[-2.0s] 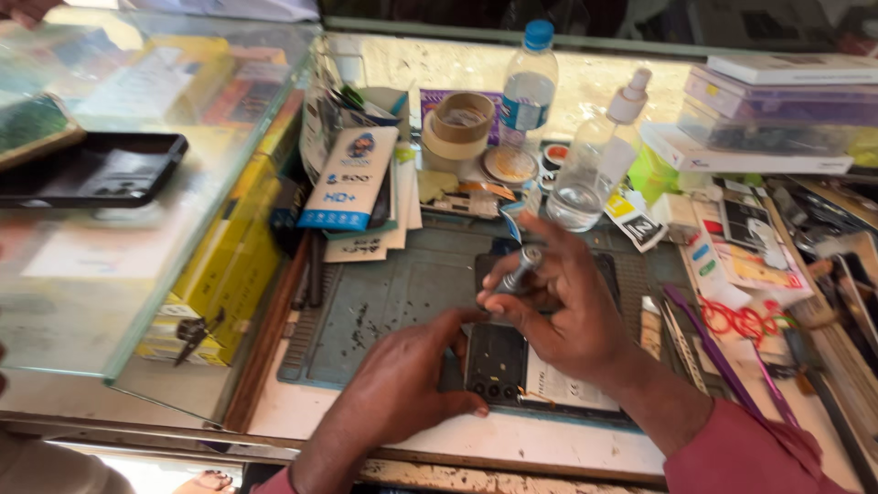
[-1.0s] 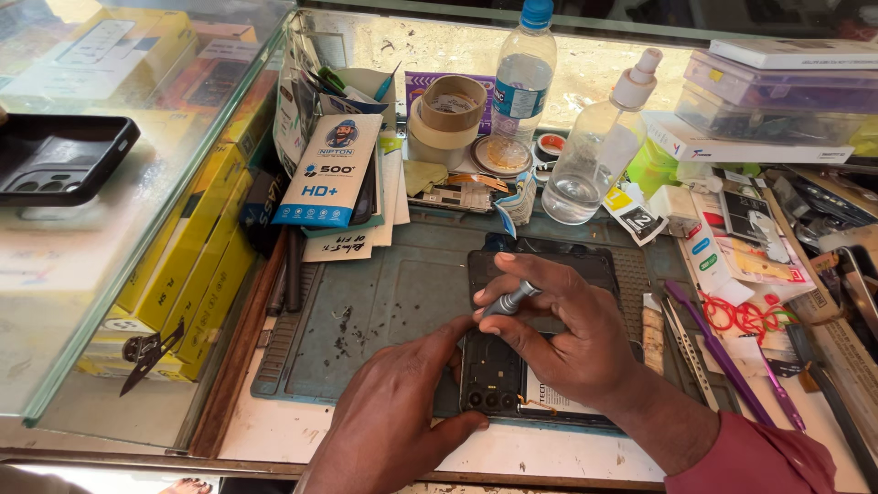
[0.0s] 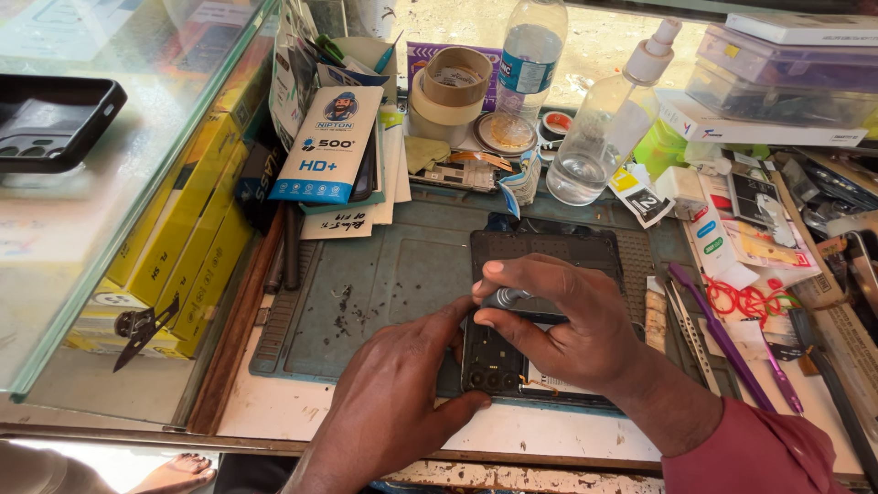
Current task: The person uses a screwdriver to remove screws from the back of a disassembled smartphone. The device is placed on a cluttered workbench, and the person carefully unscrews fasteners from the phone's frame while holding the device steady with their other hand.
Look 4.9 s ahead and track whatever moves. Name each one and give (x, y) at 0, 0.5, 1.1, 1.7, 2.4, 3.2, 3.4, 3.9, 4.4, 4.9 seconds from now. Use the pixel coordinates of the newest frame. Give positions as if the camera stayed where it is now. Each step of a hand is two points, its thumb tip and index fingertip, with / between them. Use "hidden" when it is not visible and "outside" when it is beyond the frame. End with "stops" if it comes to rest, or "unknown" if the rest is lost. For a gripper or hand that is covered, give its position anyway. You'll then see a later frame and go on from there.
right hand: (484, 328)/(496, 268) (481, 323)/(489, 265) (502, 315)/(491, 253) (500, 315)/(499, 249) (496, 323)/(499, 268) (498, 318)/(493, 260) (495, 344)/(491, 286) (497, 328)/(494, 262) (508, 311)/(489, 271) (534, 303)/(489, 266)

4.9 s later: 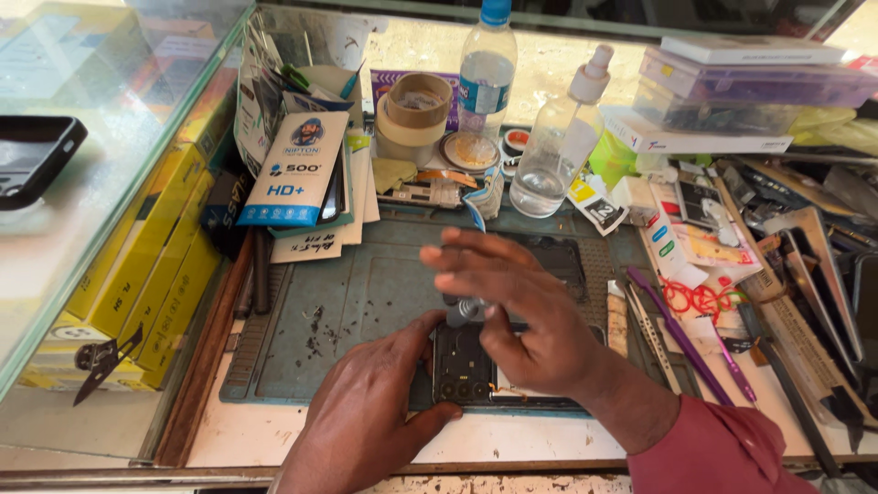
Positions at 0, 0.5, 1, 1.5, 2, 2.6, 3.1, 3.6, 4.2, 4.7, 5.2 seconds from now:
silver precision screwdriver: (466, 310) (467, 310) (461, 305) (462, 306) (463, 304) (460, 305) (459, 311) (471, 306) (476, 297) (573, 214) (559, 219)
right hand: (487, 310)/(439, 277) (488, 306)/(444, 282) (480, 321)/(445, 283) (470, 336)/(444, 285) (477, 321)/(446, 275) (463, 321)/(440, 283) (459, 323)/(434, 289) (474, 327)/(461, 252) (471, 315)/(473, 240) (552, 230)/(552, 211) (547, 221)/(547, 216)

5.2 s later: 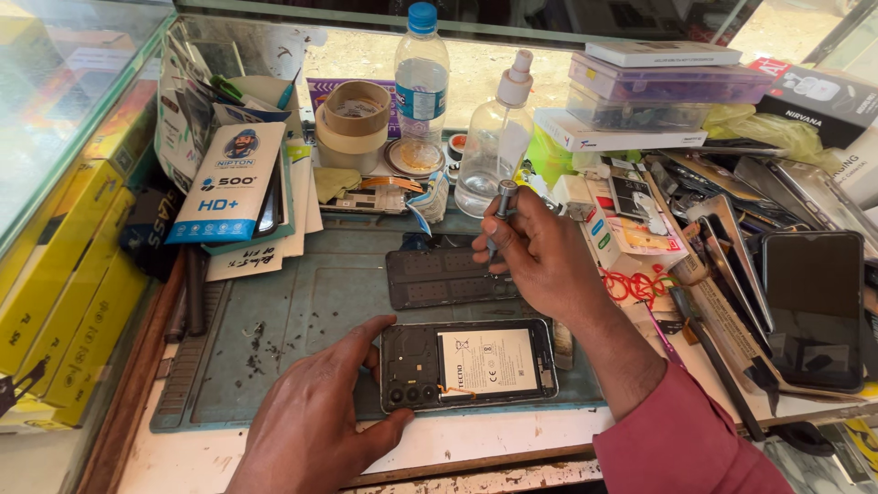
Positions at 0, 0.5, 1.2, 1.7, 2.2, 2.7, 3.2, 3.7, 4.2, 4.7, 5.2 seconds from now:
silver precision screwdriver: (499, 220) (501, 228) (477, 245) (420, 316) (416, 321) (413, 326) (414, 339) stops
right hand: (487, 222)/(489, 217) (489, 223)/(493, 222) (464, 262)/(461, 230) (407, 348)/(404, 278) (404, 353)/(398, 288) (401, 359)/(395, 298) (400, 376)/(397, 313) (405, 367)/(383, 328) (403, 348)/(387, 306) (423, 336)/(388, 315) (422, 336)/(387, 310)

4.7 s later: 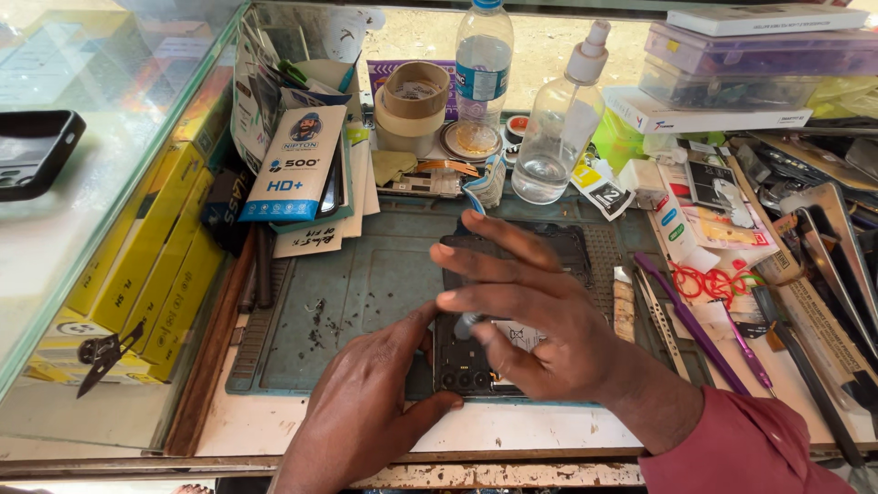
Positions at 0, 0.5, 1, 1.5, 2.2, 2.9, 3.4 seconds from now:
right hand: (479, 326)/(447, 303) (479, 326)/(446, 299) (494, 325)/(446, 299) (471, 360)/(452, 306) (487, 333)/(450, 313) (489, 322)/(453, 314) (488, 332)/(459, 308)

